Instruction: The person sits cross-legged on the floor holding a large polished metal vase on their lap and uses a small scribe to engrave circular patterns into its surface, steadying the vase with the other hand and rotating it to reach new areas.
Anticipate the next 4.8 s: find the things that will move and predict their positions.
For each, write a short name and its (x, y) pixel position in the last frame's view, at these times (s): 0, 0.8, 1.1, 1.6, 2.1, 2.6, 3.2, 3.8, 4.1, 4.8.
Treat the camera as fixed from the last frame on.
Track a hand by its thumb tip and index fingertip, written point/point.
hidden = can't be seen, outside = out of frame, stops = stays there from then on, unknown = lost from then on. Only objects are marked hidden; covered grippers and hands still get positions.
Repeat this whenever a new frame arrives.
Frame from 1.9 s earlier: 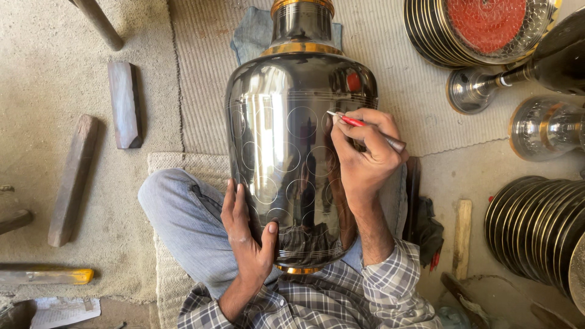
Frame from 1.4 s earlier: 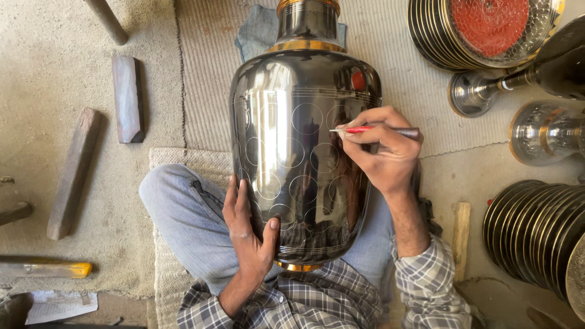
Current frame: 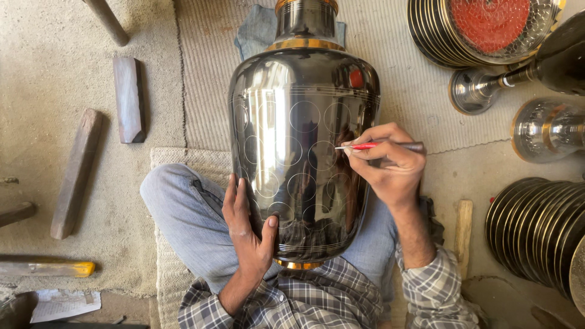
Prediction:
red and steel engraving scribe: (379, 146) (372, 177) (371, 182) (365, 196) (366, 191) (367, 200) (366, 199) (367, 216) (365, 230) (360, 235)
right hand: (350, 151)/(359, 155) (342, 170)/(351, 176) (340, 174)/(349, 182) (333, 191)/(343, 197) (335, 189)/(345, 193) (337, 200)/(345, 203) (333, 200)/(343, 203) (336, 215)/(345, 219) (335, 222)/(344, 228) (330, 229)/(340, 235)

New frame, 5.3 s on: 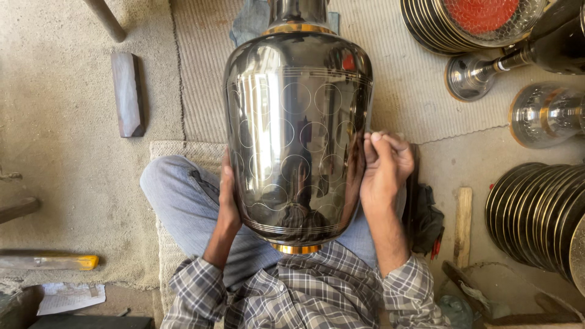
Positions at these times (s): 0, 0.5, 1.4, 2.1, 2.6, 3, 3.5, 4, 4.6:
red and steel engraving scribe: hidden hidden (368, 100) (372, 99) (371, 100) (367, 104) (367, 111) (366, 109) (371, 118)
left hand: (228, 160)/(229, 136) (231, 166)/(231, 141) (261, 201)/(233, 169) stops
right hand: (377, 139)/(384, 139) (385, 129)/(392, 129) (341, 93)/(346, 97) (345, 91)/(350, 98) (342, 93)/(348, 100) (337, 97)/(344, 106) (338, 108)/(344, 111) (335, 112)/(344, 117) (339, 124)/(349, 129)

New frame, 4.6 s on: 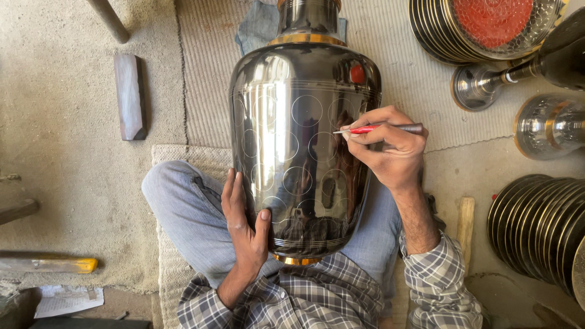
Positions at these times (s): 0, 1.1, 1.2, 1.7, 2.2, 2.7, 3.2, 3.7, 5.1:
red and steel engraving scribe: (378, 130) (369, 170) (368, 172) (361, 187) (364, 194) (362, 193) (364, 209) (361, 211) (378, 116)
right hand: (344, 134)/(354, 140) (338, 163)/(349, 170) (337, 165)/(347, 172) (330, 182)/(339, 188) (335, 196)/(342, 199) (332, 197)/(342, 199) (334, 211)/(344, 215) (335, 212)/(344, 216) (350, 107)/(357, 111)

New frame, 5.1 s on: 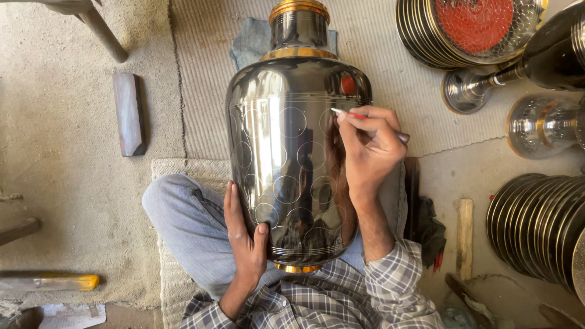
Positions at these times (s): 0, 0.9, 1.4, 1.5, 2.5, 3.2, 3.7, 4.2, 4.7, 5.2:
red and steel engraving scribe: (370, 122) (373, 119) (368, 123) (365, 124) (366, 128) (370, 147) (362, 180) (360, 182) (354, 194) (374, 173)
right hand: (343, 115)/(350, 118) (345, 111)/(350, 117) (339, 116)/(345, 123) (337, 117)/(344, 125) (334, 130)/(345, 135) (338, 150)/(349, 156) (333, 171)/(341, 178) (329, 172)/(337, 181) (323, 187)/(332, 193) (363, 176)/(372, 177)

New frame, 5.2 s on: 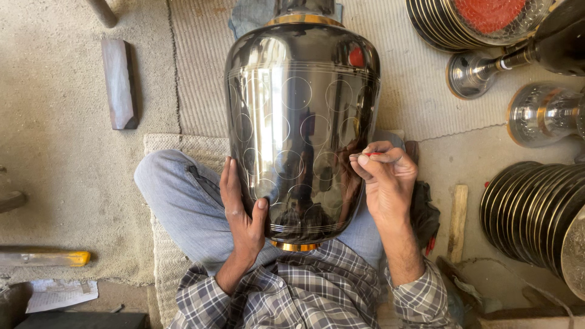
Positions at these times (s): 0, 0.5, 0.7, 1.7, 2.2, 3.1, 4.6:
red and steel engraving scribe: (376, 155) (358, 178) (356, 176) (355, 210) (347, 222) hidden (369, 96)
left hand: (264, 199)/(233, 163) (264, 196)/(233, 161) (264, 196)/(234, 161) (264, 194)/(233, 160) (264, 193)/(232, 159) (229, 160)/(237, 136) (265, 205)/(237, 171)
right hand: (364, 158)/(373, 160) (325, 181)/(335, 182) (324, 180)/(334, 180) (322, 208)/(333, 212) (318, 215)/(326, 220) (385, 122)/(395, 124) (339, 88)/(343, 92)

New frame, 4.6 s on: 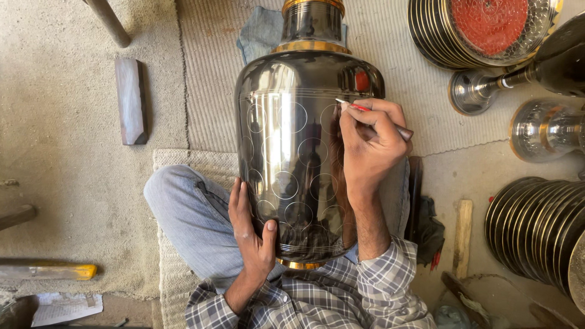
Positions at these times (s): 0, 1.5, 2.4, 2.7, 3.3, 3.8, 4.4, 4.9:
red and steel engraving scribe: (374, 115) (367, 128) (372, 147) (370, 163) (363, 176) (357, 184) (357, 191) (355, 193)
right hand: (344, 106)/(349, 111) (334, 127)/(343, 134) (339, 149)/(350, 155) (341, 154)/(349, 161) (332, 167)/(339, 174) (325, 174)/(333, 181) (323, 189)/(333, 194) (324, 194)/(334, 196)

